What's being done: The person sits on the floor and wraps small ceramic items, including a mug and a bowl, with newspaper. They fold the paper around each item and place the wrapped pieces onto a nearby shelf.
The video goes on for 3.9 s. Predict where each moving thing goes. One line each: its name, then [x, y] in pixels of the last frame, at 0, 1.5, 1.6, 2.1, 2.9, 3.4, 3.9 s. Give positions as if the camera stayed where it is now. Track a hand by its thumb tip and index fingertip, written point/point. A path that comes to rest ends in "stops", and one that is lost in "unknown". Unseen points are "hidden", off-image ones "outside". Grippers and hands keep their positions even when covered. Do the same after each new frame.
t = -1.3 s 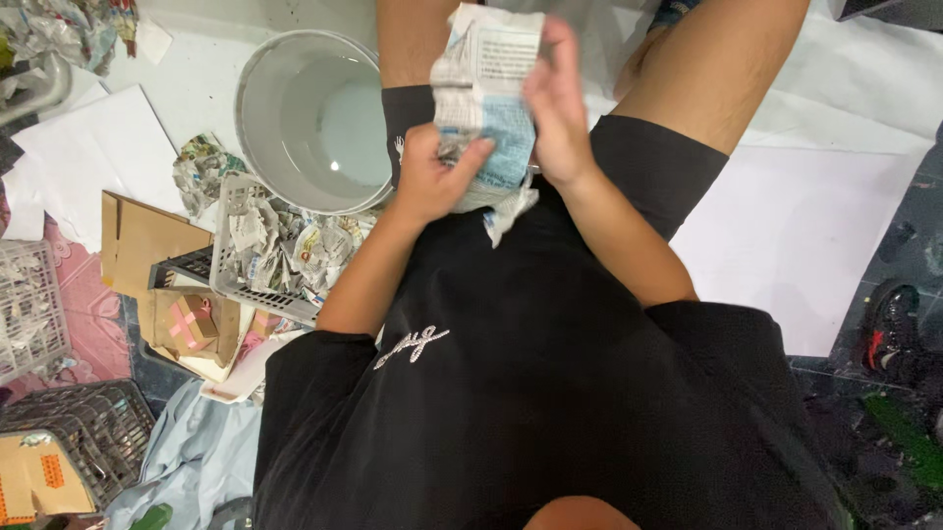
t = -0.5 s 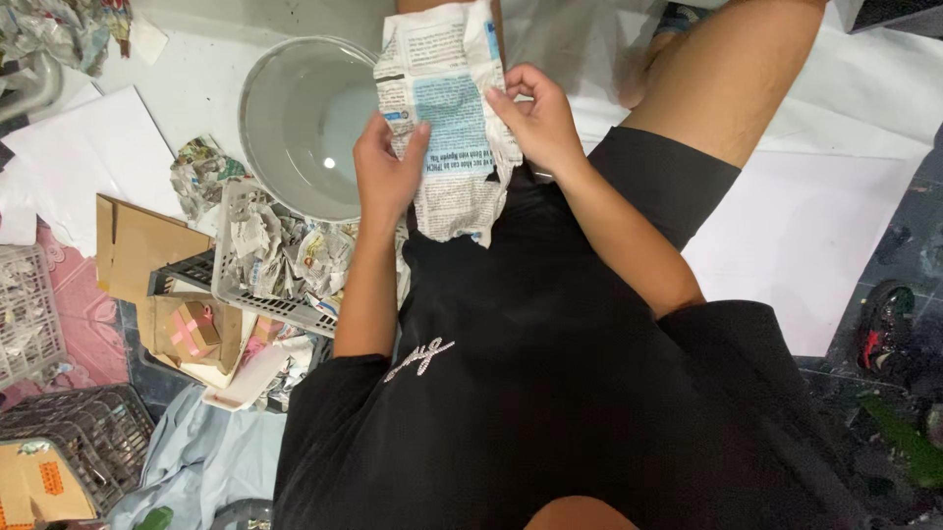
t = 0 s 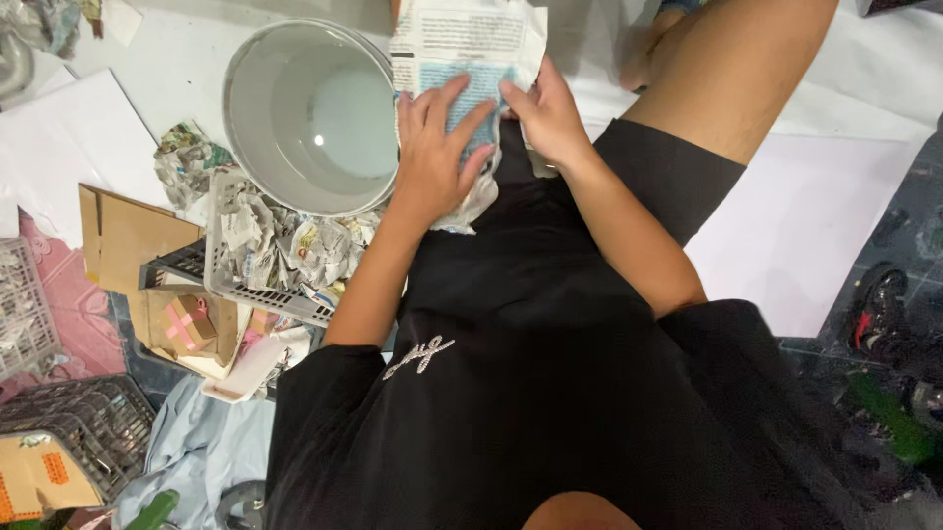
newspaper sheet with light blue panel: [466, 100] [456, 107] [460, 112] [454, 144] [448, 133] stops
small clear glass: hidden outside outside [470, 31] [449, 34] [444, 36] [443, 46]
left hand: [485, 153]/[485, 108] [492, 170]/[491, 161] [494, 170]/[494, 158] [462, 79]/[455, 48] [454, 55]/outside [451, 61]/[413, 7] [441, 67]/[421, 36]
right hand: [500, 89]/[512, 46] outside outside [461, 52]/[472, 17] [450, 49]/[467, 21] [458, 50]/[464, 1] [462, 58]/[473, 13]

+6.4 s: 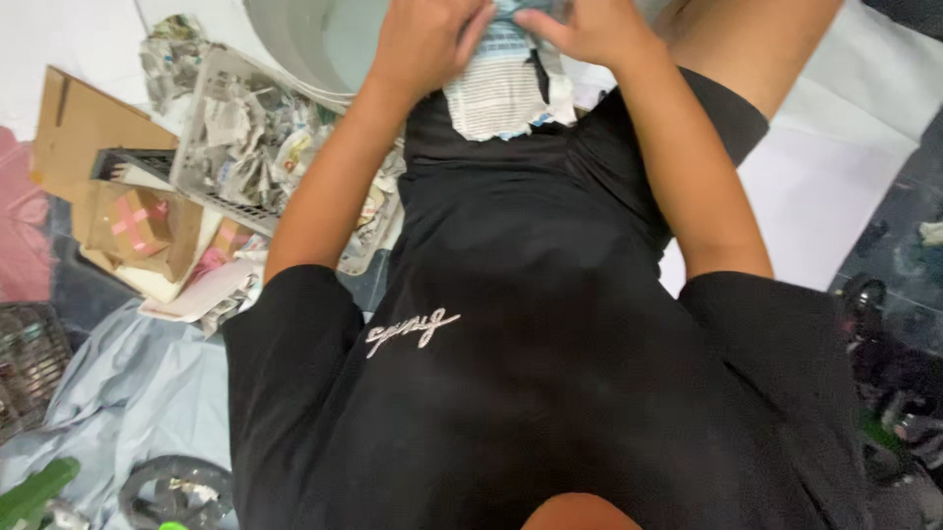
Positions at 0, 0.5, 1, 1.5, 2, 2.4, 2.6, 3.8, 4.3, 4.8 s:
newspaper sheet with light blue panel: [501, 74] [511, 85] [520, 97] [559, 122] [534, 150] [535, 111] [539, 124] outside hidden hidden

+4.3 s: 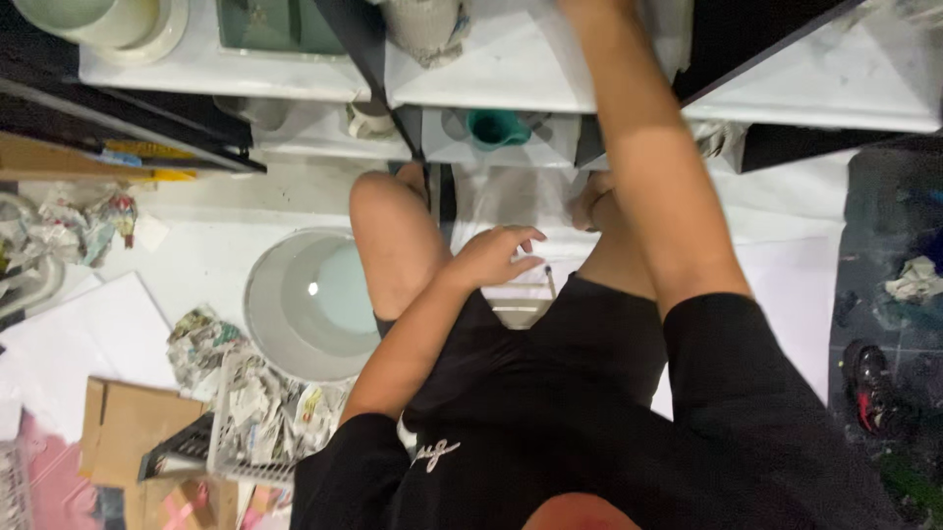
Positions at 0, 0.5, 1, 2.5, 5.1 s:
left hand: [535, 265]/[537, 241] [513, 270]/[512, 245] [326, 389]/[320, 376] [339, 367]/[332, 360] [375, 381]/[359, 370]

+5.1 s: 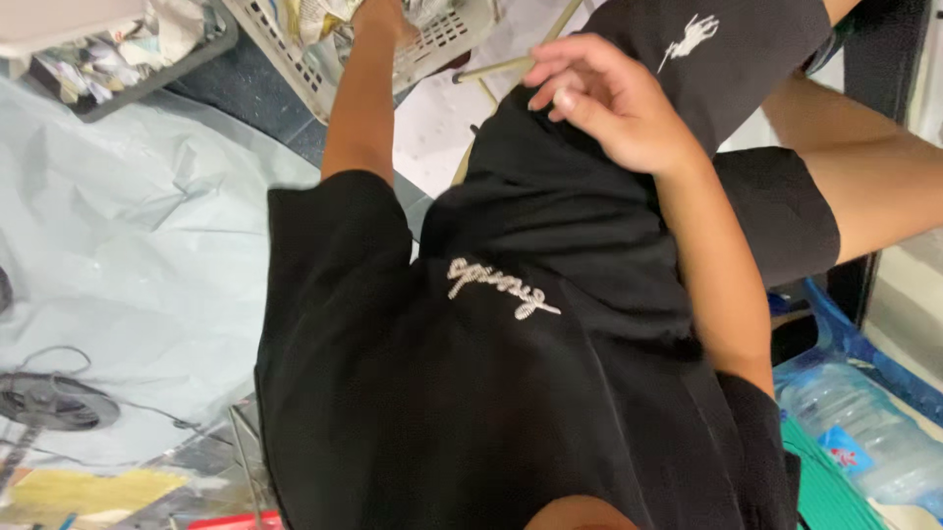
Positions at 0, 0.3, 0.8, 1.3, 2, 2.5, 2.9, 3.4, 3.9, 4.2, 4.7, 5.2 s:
newspaper sheet with red logo: hidden hidden hidden hidden hidden hidden [706, 80] [793, 195] [800, 127] [831, 133] [824, 85] [910, 102]
crumpled pale newspaper scrap: hidden hidden hidden hidden [349, 31] outside stops
left hand: [420, 32]/outside [427, 18]/outside [413, 2]/[411, 4] [402, 62]/[387, 21] outside [414, 42]/[401, 14] [630, 125]/[625, 112] [815, 179]/[810, 159] [804, 118]/[774, 119] [798, 156]/[831, 154] [821, 83]/[816, 81] outside
right hand: [562, 102]/[540, 62] [554, 103]/[533, 65] [557, 107]/[534, 67] [568, 109]/[545, 70] [569, 106]/[544, 71] [578, 98]/[552, 62] [690, 179]/[776, 66] [828, 212]/[823, 181] [796, 146]/[823, 157] [762, 130]/[793, 116] [798, 114]/[803, 114] [861, 164]/[869, 167]

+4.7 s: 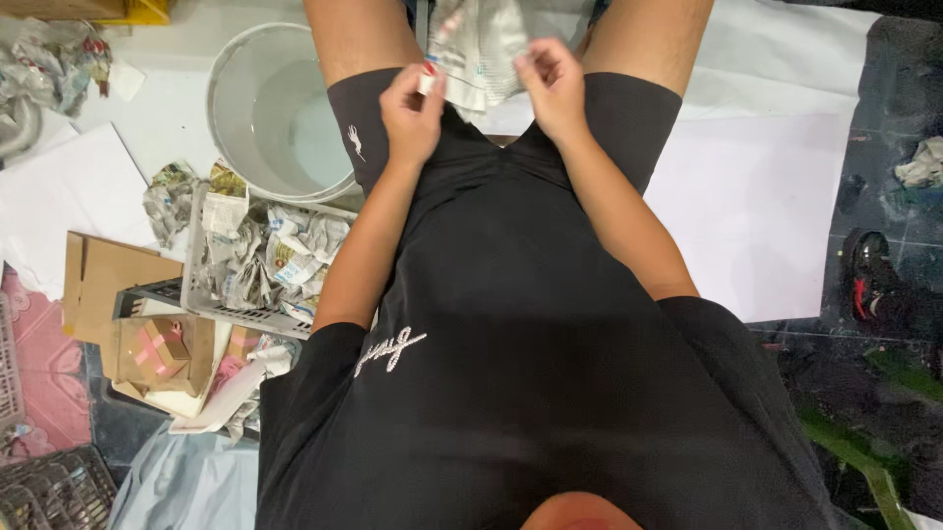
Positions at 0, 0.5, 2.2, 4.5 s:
newspaper sheet with red logo: [477, 56] [452, 42] [433, 162] [402, 180]
left hand: [445, 78]/[446, 78] [359, 58]/[353, 49] [444, 152]/[399, 80] [437, 181]/[400, 115]
right hand: [518, 63]/[524, 57] [553, 46]/[557, 41] unknown

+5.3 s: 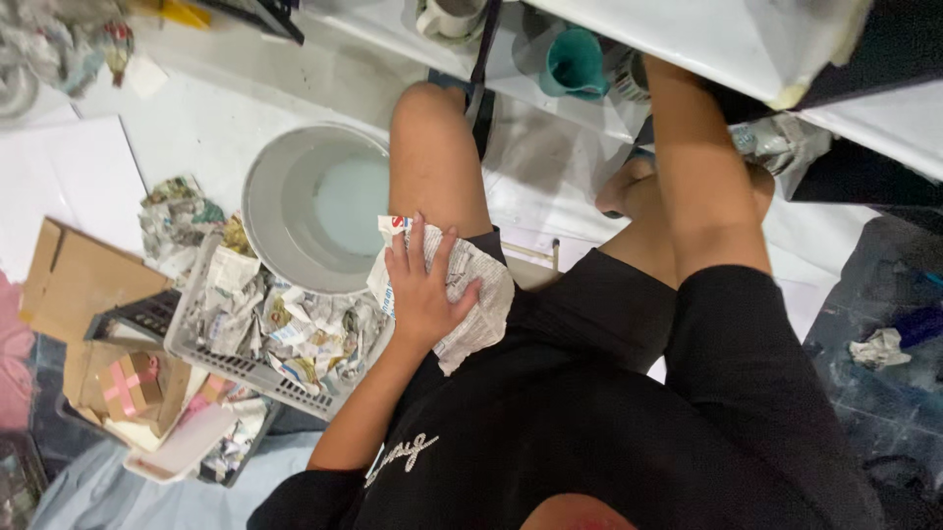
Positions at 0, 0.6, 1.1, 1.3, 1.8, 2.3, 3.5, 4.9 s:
newspaper sheet with red logo: [449, 291] [448, 263] [417, 307] [441, 329] [423, 291] [436, 286] [449, 269] [452, 280]
small white dish with blue rim: hidden [566, 101] [428, 295] [437, 300] [442, 323] [450, 293] [453, 297] [446, 302]
left hand: [477, 281]/[451, 229] [478, 269]/[455, 246] [475, 366]/[479, 339] [403, 340]/[398, 319] [392, 256]/[389, 250] [407, 310]/[410, 304] [448, 307]/[440, 284] [439, 279]/[444, 245]

